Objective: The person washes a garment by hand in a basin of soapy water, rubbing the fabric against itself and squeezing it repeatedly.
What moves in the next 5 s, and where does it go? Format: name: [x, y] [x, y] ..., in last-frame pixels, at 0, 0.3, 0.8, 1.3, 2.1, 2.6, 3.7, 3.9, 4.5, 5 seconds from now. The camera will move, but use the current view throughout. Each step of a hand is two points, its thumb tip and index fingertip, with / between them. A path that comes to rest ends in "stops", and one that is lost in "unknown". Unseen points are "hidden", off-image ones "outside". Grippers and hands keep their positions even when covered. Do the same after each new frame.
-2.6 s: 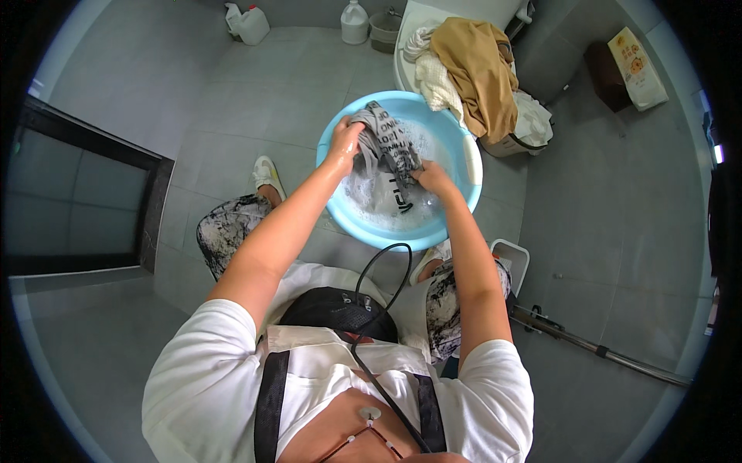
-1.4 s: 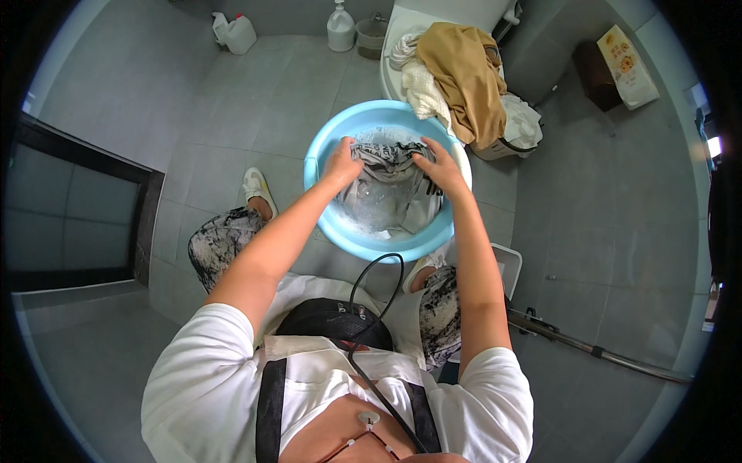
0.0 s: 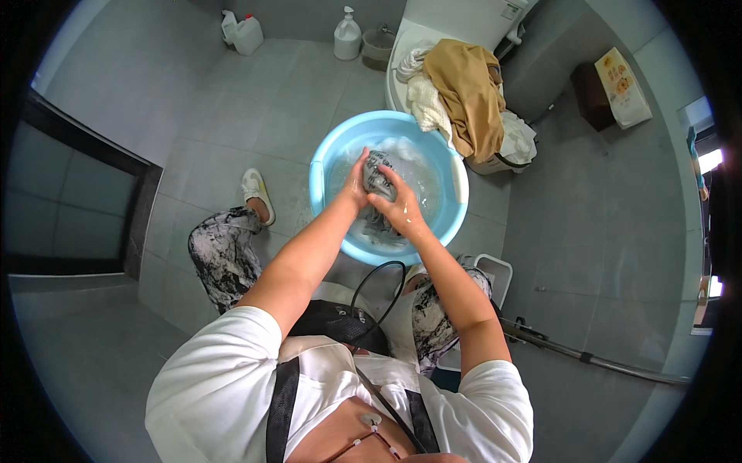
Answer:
gray garment with black lettering: [378, 181] [380, 176] [387, 181] [383, 201] [404, 187] [378, 172] [382, 194] [380, 199] [374, 187] [388, 196]
left hand: [367, 149]/[386, 155] [380, 145]/[396, 156] [362, 146]/[364, 157] [365, 196]/[361, 184] [377, 183]/[376, 165] [368, 135]/[391, 145] [364, 180]/[366, 165] [361, 193]/[361, 187] [367, 142]/[385, 154] [393, 157]/[397, 163]
right hand: [372, 197]/[383, 167] [376, 186]/[385, 170] [427, 163]/[430, 160] [403, 199]/[405, 188] [429, 177]/[426, 161] [372, 193]/[380, 174] [396, 190]/[404, 173] [399, 197]/[405, 191] [376, 177]/[390, 160] [404, 161]/[403, 165]

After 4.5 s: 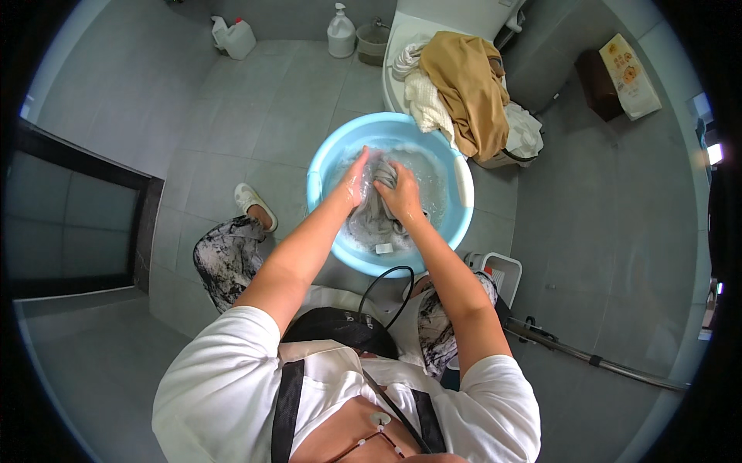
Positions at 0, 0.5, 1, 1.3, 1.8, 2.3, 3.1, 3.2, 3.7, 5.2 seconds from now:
gray garment with black lettering: [377, 191] [392, 201] [384, 202] [373, 194] [388, 209] [393, 169] [392, 170] [390, 171] [405, 180] [387, 191]
left hand: [368, 146]/[387, 156] [395, 160]/[399, 166] [371, 180]/[365, 177] [387, 204]/[394, 183] [374, 196]/[373, 185] [370, 150]/[386, 143] [389, 132]/[402, 136] [390, 133]/[403, 140] [413, 155]/[419, 161] [369, 183]/[358, 170]
right hand: [379, 182]/[392, 162] [405, 166]/[405, 168] [440, 176]/[441, 168] [402, 223]/[409, 203] [408, 210]/[404, 204] [396, 200]/[414, 158] [391, 203]/[391, 175] [391, 205]/[384, 190] [386, 200]/[386, 193] [401, 196]/[404, 184]

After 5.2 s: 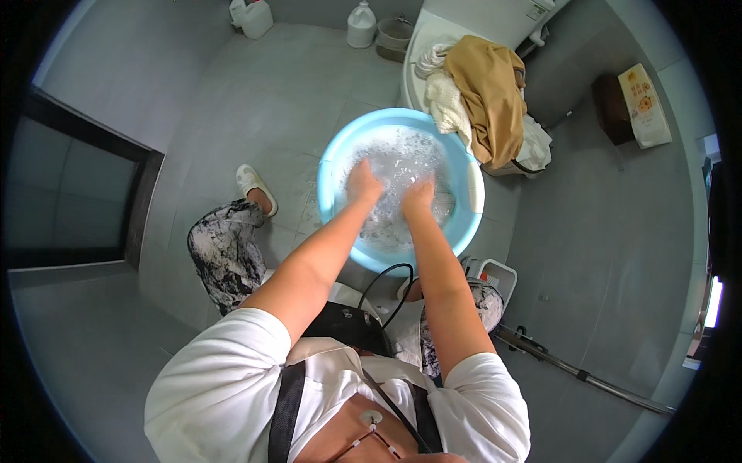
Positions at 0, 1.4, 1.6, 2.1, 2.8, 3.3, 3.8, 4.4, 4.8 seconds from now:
gray garment with black lettering: [392, 188] [400, 184] [403, 190] [387, 186] [402, 202] [398, 180] [409, 187] [386, 177] [378, 181]
left hand: [375, 178]/[364, 164] [396, 148]/[411, 157] [389, 155]/[402, 159] [375, 158]/[362, 143] [375, 175]/[376, 162] [389, 144]/[408, 154] [397, 151]/[402, 159] [393, 190]/[413, 176] [373, 203]/[384, 193]
right hand: [405, 194]/[409, 182] [406, 179]/[412, 174] [423, 167]/[421, 171] [408, 179]/[413, 168] [419, 179]/[416, 175] [392, 188]/[403, 166] [438, 159]/[435, 166] [423, 208]/[428, 196] [408, 202]/[417, 193]

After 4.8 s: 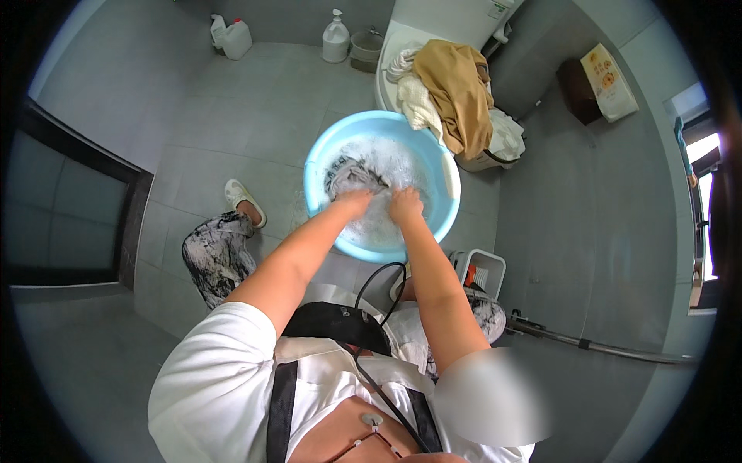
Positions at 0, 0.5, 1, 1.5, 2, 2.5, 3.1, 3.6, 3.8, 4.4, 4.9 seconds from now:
gray garment with black lettering: [362, 184] [389, 172] [422, 114] [426, 110] [382, 157] [427, 127] [401, 156] [408, 158] [405, 162] [390, 179] [389, 171]
left hand: [359, 205]/[368, 195] [362, 188]/[370, 160] [382, 179]/[359, 139] [374, 177]/[374, 156] [368, 122]/[371, 116] [408, 93]/[427, 86] [353, 162]/[348, 151] [402, 196]/[386, 138] [396, 198]/[386, 146] [363, 198]/[379, 178] [371, 181]/[372, 152]
right hand: [391, 201]/[399, 192] [419, 157]/[416, 149] [501, 43]/[488, 42] [499, 42]/[483, 40] [417, 180]/[429, 169] [369, 173]/[415, 146] [438, 152]/[433, 142] [432, 148]/[420, 139] [426, 150]/[412, 140] [414, 197]/[420, 149] [404, 159]/[408, 154]

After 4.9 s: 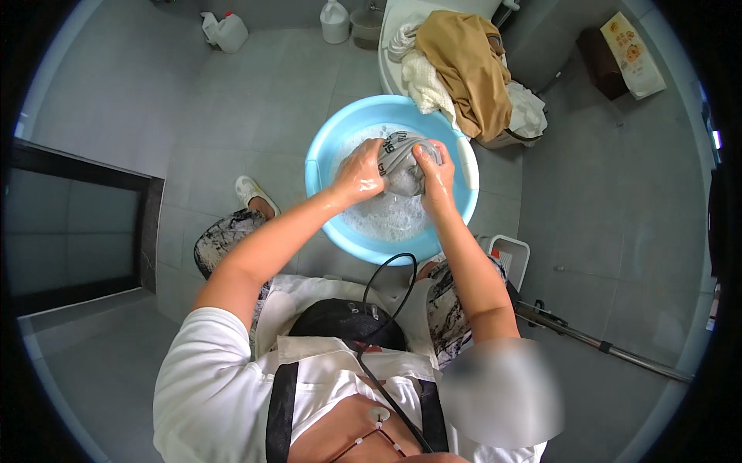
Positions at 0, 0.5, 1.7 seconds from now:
left hand: [384, 173]/[383, 142] [374, 165]/[373, 155] [367, 132]/[382, 127]
right hand: [417, 149]/[422, 143] [410, 148]/[423, 135] [426, 172]/[422, 146]

